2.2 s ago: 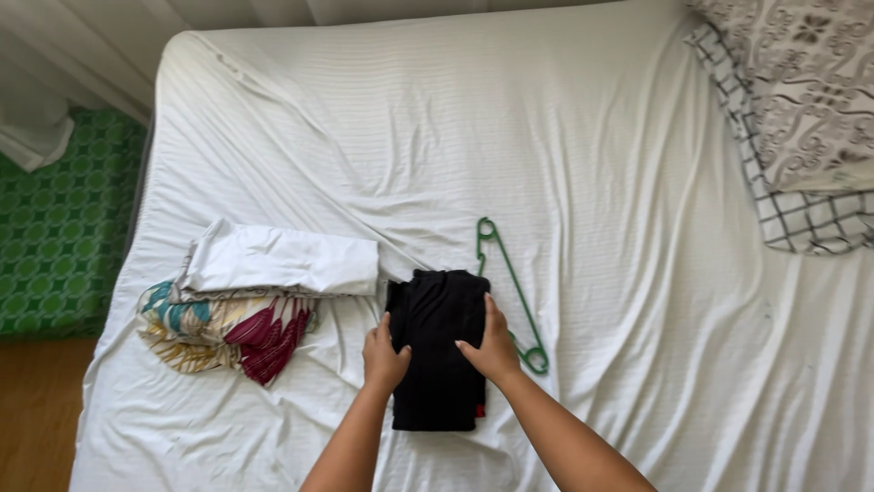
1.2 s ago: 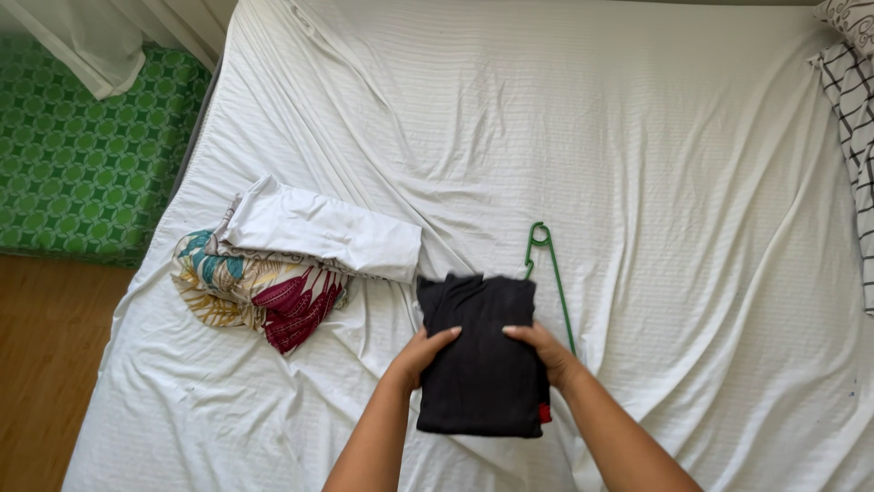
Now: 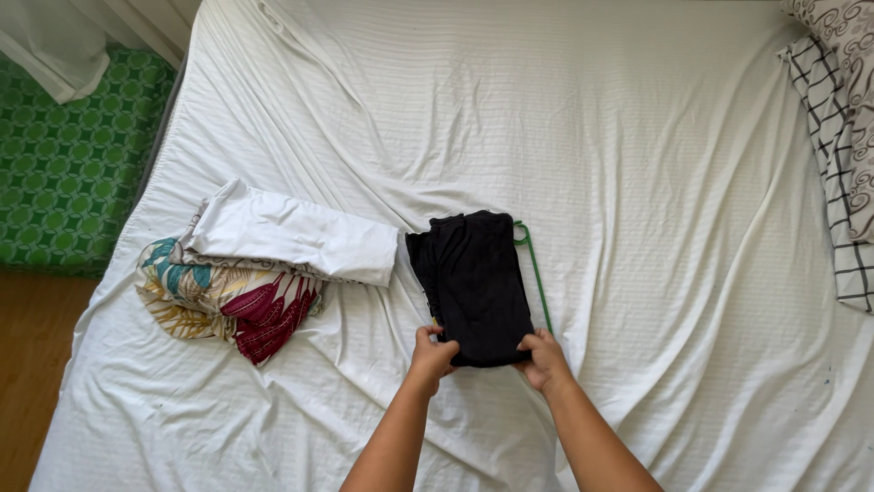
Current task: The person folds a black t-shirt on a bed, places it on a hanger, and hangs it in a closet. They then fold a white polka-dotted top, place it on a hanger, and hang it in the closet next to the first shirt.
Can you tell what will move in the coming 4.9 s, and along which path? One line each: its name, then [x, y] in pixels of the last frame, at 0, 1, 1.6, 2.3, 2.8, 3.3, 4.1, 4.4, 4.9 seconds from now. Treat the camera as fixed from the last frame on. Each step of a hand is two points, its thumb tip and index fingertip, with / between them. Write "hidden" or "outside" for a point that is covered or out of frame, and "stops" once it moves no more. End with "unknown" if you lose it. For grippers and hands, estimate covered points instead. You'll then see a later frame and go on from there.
plain black t-shirt: [475, 288] [492, 336] [487, 297] [480, 310] [576, 314] [634, 270] stops
left hand: [456, 345]/[442, 330] [455, 325]/[460, 333] [445, 323]/[458, 326] [469, 335]/[460, 317] [557, 305]/[551, 268] [606, 310]/[570, 287] [500, 324]/[507, 318] [449, 339]/[439, 327] [455, 340]/[444, 329]
right hand: [519, 343]/[522, 336] [511, 327]/[509, 294] [484, 381]/[467, 344] [521, 327]/[534, 314] [630, 304]/[627, 287] [720, 327]/[739, 307] [575, 321]/[580, 342] [522, 328]/[550, 309] [501, 324]/[514, 317]

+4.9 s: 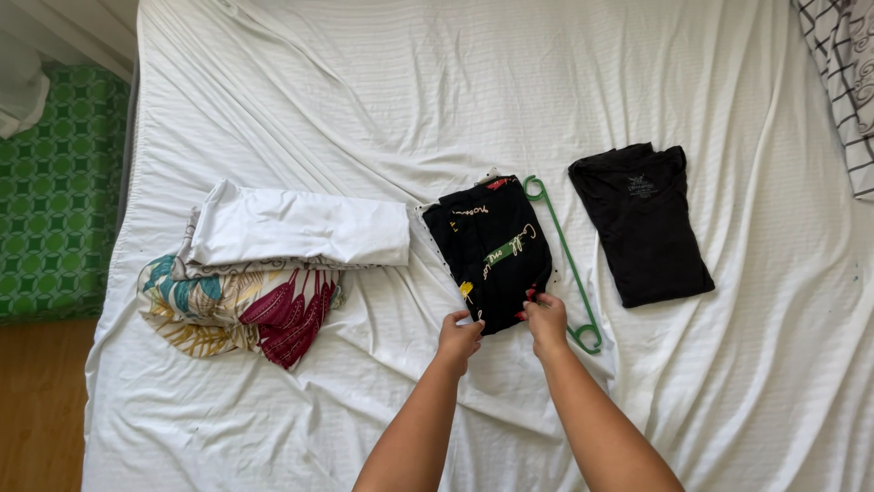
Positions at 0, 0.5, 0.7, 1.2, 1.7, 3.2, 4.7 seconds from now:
black printed t-shirt: [489, 253] [500, 252] [504, 253] [512, 259] [574, 318] [668, 175] [644, 204]
left hand: [483, 325]/[469, 315] [484, 321]/[475, 307] [477, 321]/[469, 309] [487, 289]/[486, 279] [493, 330]/[506, 354] [596, 246]/[592, 248] [648, 233]/[638, 228]
right hand: [526, 301]/[537, 293] [531, 300]/[552, 324] [531, 300]/[558, 309] [526, 282]/[543, 243] [599, 337]/[618, 301] [695, 238]/[704, 219] [690, 242]/[673, 252]

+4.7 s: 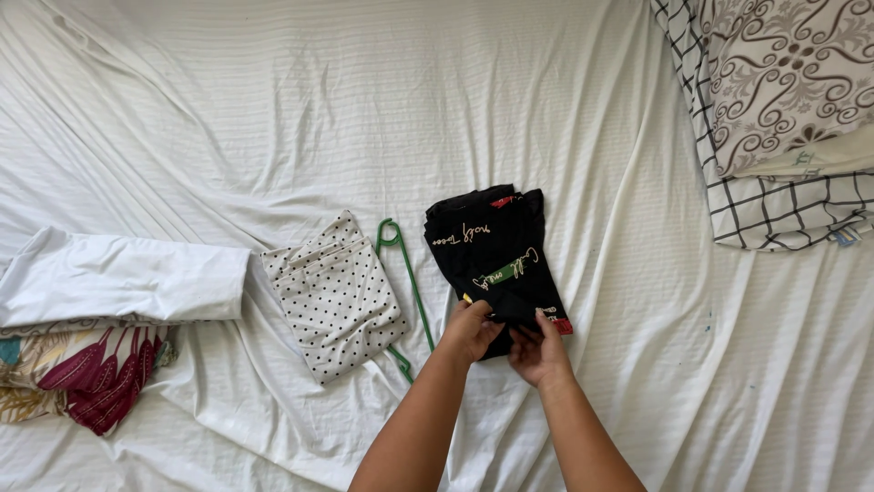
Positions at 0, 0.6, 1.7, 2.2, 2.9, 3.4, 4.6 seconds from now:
black printed t-shirt: [497, 267] [507, 314] [503, 285] [483, 282] [436, 303] stops
white polka-dot top: [335, 297] [335, 297] [335, 297] [335, 297] [335, 297] [297, 305] [303, 379]
left hand: [489, 305]/[485, 297] [430, 236]/[491, 250] [485, 305]/[481, 282] [454, 319]/[431, 274] [293, 367]/[276, 345] [238, 368]/[246, 351] [257, 444]/[270, 435]
right hand: [539, 310]/[526, 320] [526, 366]/[493, 346] [560, 317]/[577, 302] [541, 319]/[550, 308] [374, 353]/[385, 352] [324, 357]/[371, 327] [326, 358]/[337, 351]

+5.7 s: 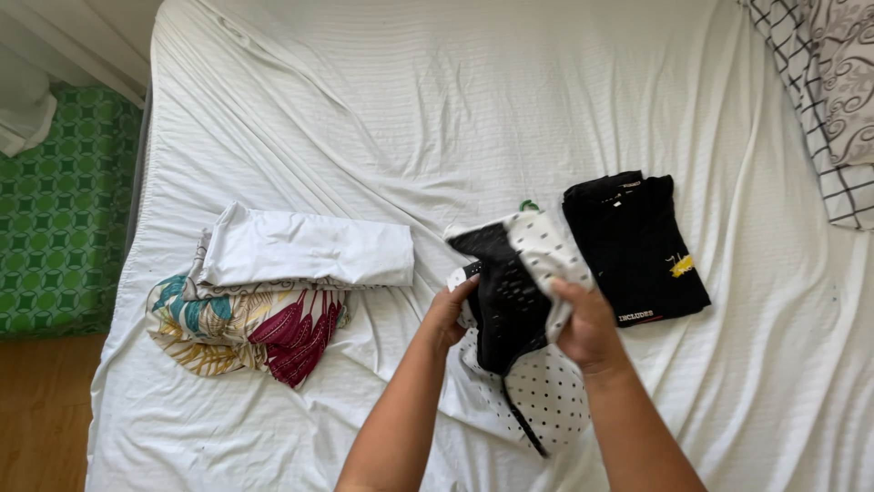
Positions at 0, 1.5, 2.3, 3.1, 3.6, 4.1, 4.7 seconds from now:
white polka-dot top: [524, 321] [555, 297] [628, 350] [590, 295] [590, 329] [582, 299] [577, 305]
left hand: [473, 278]/[472, 279] [541, 262]/[540, 242] [594, 333]/[622, 303] [534, 312]/[562, 297] [511, 302]/[515, 300] [540, 277]/[538, 264] [547, 284]/[521, 270]
right hand: [553, 281]/[541, 259] [632, 266]/[622, 289] [728, 311]/[709, 288] [728, 280]/[721, 274] [722, 341]/[694, 313] [761, 225]/[745, 218] [756, 234]/[764, 256]

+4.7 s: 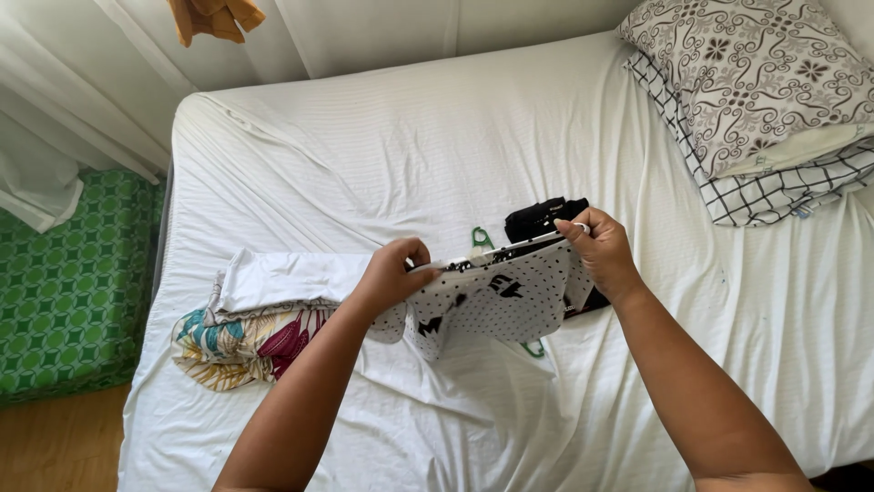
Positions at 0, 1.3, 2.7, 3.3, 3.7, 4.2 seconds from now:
white polka-dot top: [489, 294] [441, 268] [432, 279] [432, 297] [383, 289] [361, 270]
green plastic hanger: [483, 242] [483, 242] [526, 244] [465, 279] [474, 288] [458, 304]
left hand: [439, 270]/[421, 263] [408, 266]/[421, 236] [420, 266]/[429, 220] [442, 287]/[456, 264] [446, 280]/[444, 275] [438, 286]/[437, 284]
right hand: [559, 221]/[570, 235] [492, 292]/[501, 306] [619, 271]/[611, 257] [509, 297]/[502, 292] [509, 289]/[502, 272] [457, 314]/[445, 301]

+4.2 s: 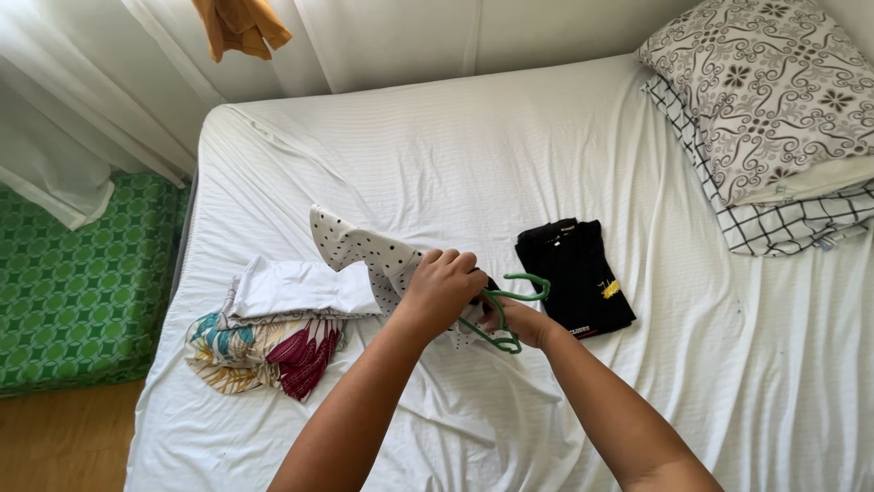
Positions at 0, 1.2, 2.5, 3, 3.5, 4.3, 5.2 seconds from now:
white polka-dot top: [393, 271] [454, 302] [530, 341] [530, 338] [593, 358] [817, 423] outside
green plastic hanger: [500, 306] [476, 257] [528, 266] [561, 268] [638, 288] outside outside
left hand: [474, 289]/[474, 287] [455, 263]/[453, 253] [420, 246]/[422, 237] [462, 261]/[468, 255] [509, 301]/[517, 275] [689, 321]/[696, 302] outside
right hand: [485, 319]/[472, 306] [501, 282]/[503, 279] [593, 324]/[560, 286] [619, 315]/[622, 274] [719, 307]/[721, 296] outside outside

